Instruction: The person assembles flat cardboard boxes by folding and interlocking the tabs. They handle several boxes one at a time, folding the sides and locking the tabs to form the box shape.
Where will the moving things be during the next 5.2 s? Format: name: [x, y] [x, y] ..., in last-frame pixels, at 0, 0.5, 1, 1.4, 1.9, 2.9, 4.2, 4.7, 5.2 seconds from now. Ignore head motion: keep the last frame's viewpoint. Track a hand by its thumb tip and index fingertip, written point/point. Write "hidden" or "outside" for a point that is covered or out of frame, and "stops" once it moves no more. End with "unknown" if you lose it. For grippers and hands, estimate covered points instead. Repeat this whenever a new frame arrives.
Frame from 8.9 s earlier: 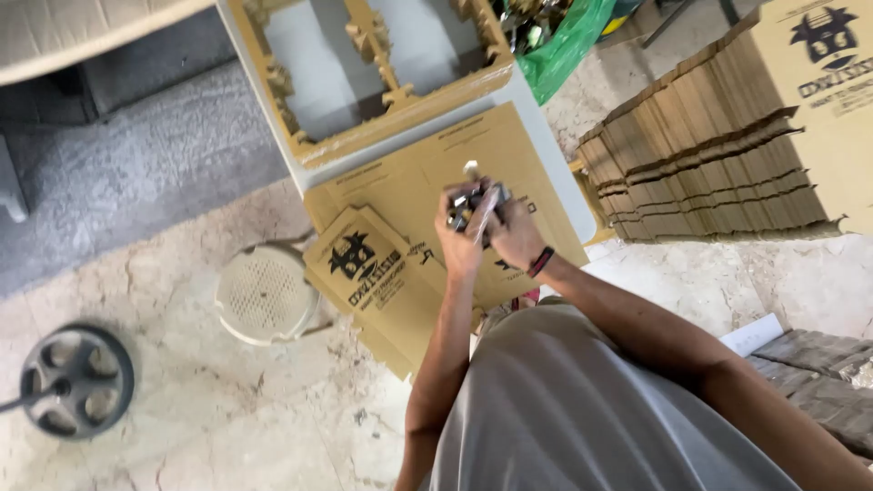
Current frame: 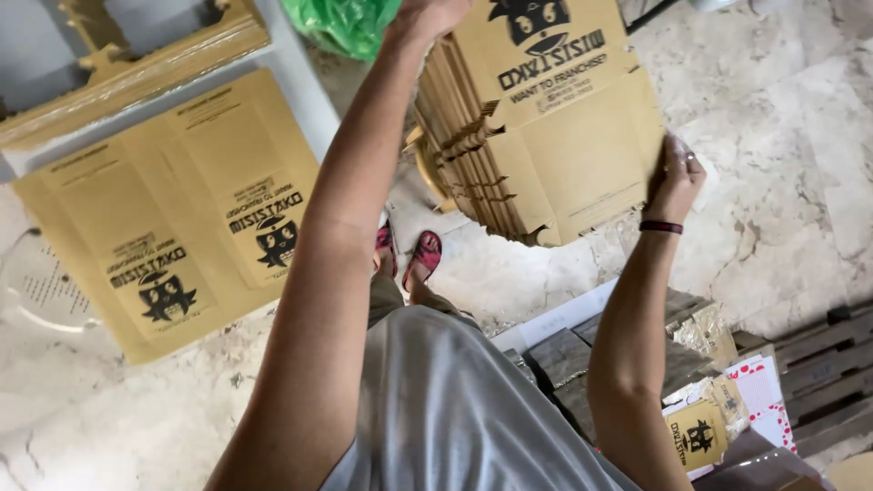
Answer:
small bundle of die-cut printed box blanks: [562, 106] [554, 83] [514, 115] stops
cardboard sheet with two printed logos: [180, 211] [180, 211] [180, 211] [175, 226] [155, 225] [178, 214] [172, 229] [169, 226] [151, 245]
right hand: [673, 132]/[667, 134] [687, 126]/[689, 144] [552, 285]/[545, 285] [369, 228]/[382, 224] [347, 224]/[365, 231] [351, 232]/[365, 231] [347, 215]/[368, 209] [342, 224]/[354, 218] [331, 248]/[345, 241]

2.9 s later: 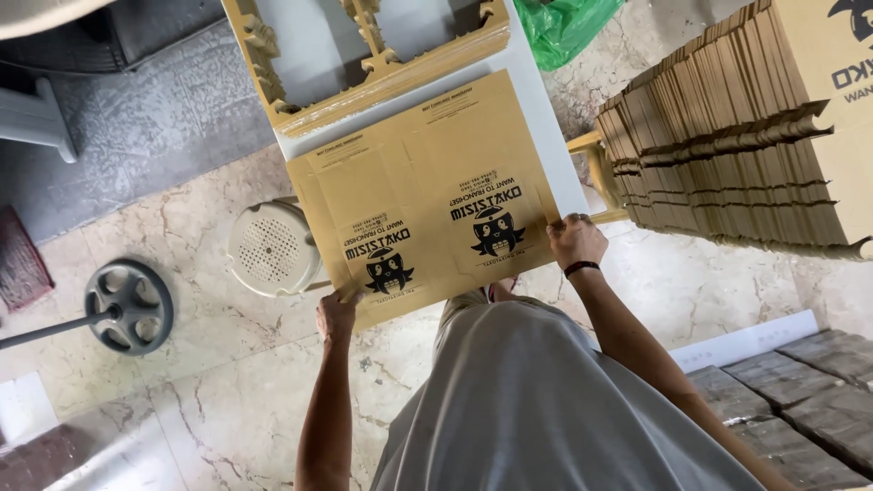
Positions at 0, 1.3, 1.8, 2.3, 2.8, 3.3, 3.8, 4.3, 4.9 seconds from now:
cardboard sheet with two printed logos: [426, 198] [414, 211] [414, 208] [403, 223] [407, 223] [446, 220] [455, 213] [460, 203] [459, 192]
left hand: [365, 294]/[348, 291] [361, 292]/[350, 289] [360, 293]/[346, 291] [341, 312]/[338, 297] [374, 318]/[344, 296] [529, 283]/[533, 220] [530, 281]/[533, 220] [533, 280]/[531, 220] [521, 272]/[533, 221]
right hand: [550, 229]/[562, 229] [549, 213]/[565, 209] [543, 221]/[548, 217] [535, 242]/[541, 238] [557, 262]/[553, 263] [540, 281]/[538, 296] [535, 280]/[536, 297] [546, 279]/[543, 286] [545, 278]/[542, 284]

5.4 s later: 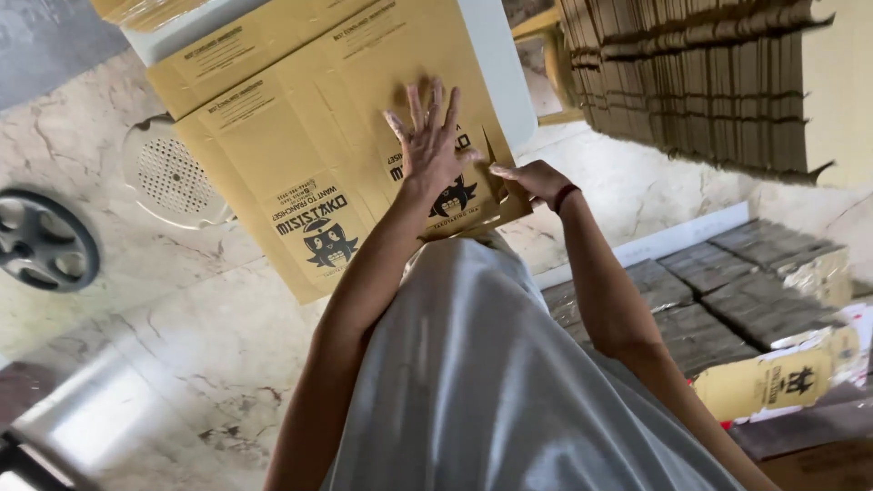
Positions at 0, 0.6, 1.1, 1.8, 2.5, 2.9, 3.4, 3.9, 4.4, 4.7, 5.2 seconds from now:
cardboard sheet with two printed logos: [355, 143] [346, 146] [340, 142] [350, 144] [345, 157] [341, 155] [347, 146] [349, 144] [361, 160] [358, 176] [356, 163]
left hand: [480, 156]/[455, 91] [454, 131]/[451, 81] [472, 80]/[413, 30] [460, 116]/[425, 50] [458, 119]/[453, 69] [458, 115]/[455, 75] [462, 114]/[454, 70] [380, 174]/[360, 137] [365, 245]/[348, 195] [366, 241]/[355, 183] [353, 237]/[355, 181]
right hand: [493, 169]/[495, 177] [475, 108]/[472, 141] [467, 116]/[472, 143] [489, 80]/[481, 109] [454, 60]/[463, 82] [440, 54]/[452, 82] [474, 44]/[482, 80] [563, 172]/[555, 171] [386, 247]/[400, 246] [378, 256]/[382, 261] [367, 266]/[371, 267]

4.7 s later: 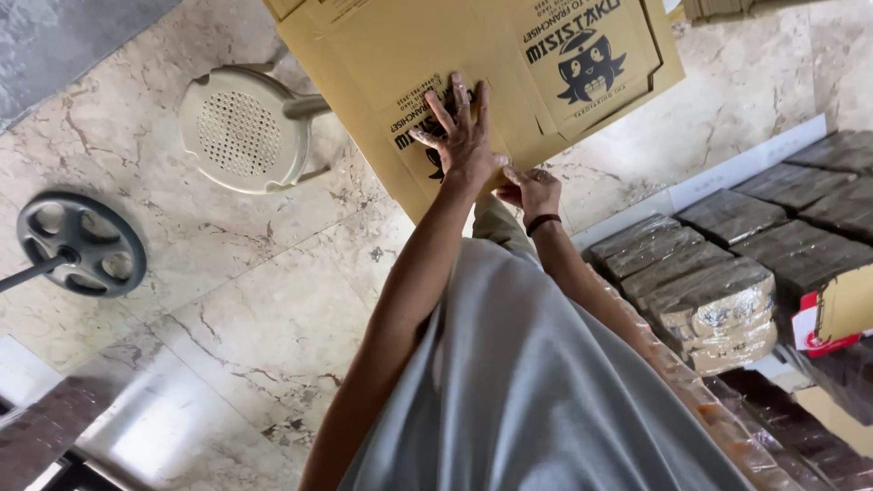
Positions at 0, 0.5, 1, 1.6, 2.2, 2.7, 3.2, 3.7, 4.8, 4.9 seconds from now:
cardboard sheet with two printed logos: [480, 75] [481, 57] [485, 63] [478, 38] [496, 1] [488, 24] [474, 25] [449, 24] [461, 44] [455, 19]
left hand: [485, 157]/[480, 82] [472, 153]/[477, 81] [472, 161]/[473, 85] [390, 166]/[393, 175] [368, 137]/[403, 156] [364, 130]/[393, 145] [366, 123]/[389, 135] [343, 125]/[365, 136] [321, 65]/[333, 64] [323, 78]/[335, 76]
right hand: [503, 171]/[506, 176] [497, 178]/[492, 187] [456, 205]/[459, 206] [444, 226]/[460, 236] [407, 146]/[440, 150] [375, 132]/[411, 126] [358, 117]/[403, 123] [311, 126]/[363, 125] [342, 85]/[353, 90] [351, 90]/[363, 91]

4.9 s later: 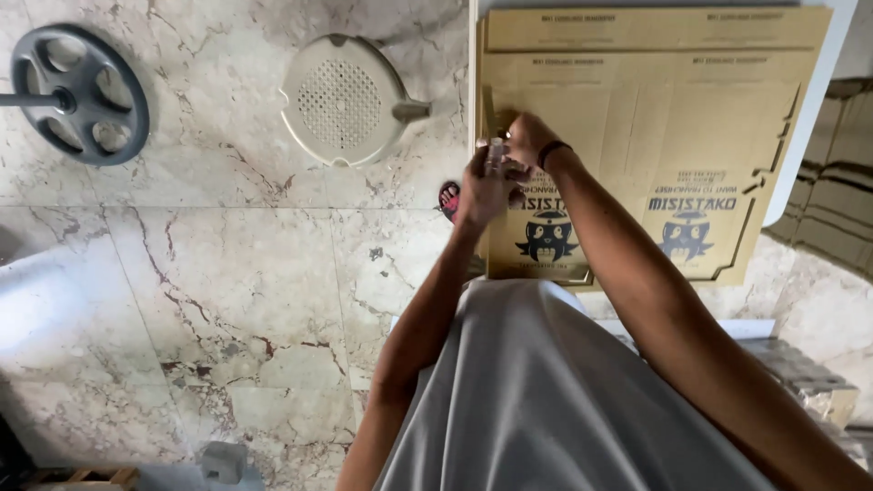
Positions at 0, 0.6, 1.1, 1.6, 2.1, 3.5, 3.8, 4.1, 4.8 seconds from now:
cardboard sheet with two printed logos: [634, 166] [619, 167] [641, 178] [649, 177] [629, 170] stops
left hand: [513, 155]/[513, 151] [499, 267]/[501, 246] [514, 260]/[512, 254] [585, 199]/[561, 174] [596, 184]/[583, 113] [569, 180]/[584, 115] [559, 189]/[577, 120] [559, 183]/[575, 121] [631, 199]/[598, 191]
right hand: [497, 153]/[505, 158] [635, 235]/[641, 241] [642, 212]/[628, 225] [631, 219]/[646, 247] [627, 220]/[609, 234] [619, 196]/[601, 222] [640, 200]/[617, 224] [625, 207]/[603, 228] [621, 235]/[629, 228]

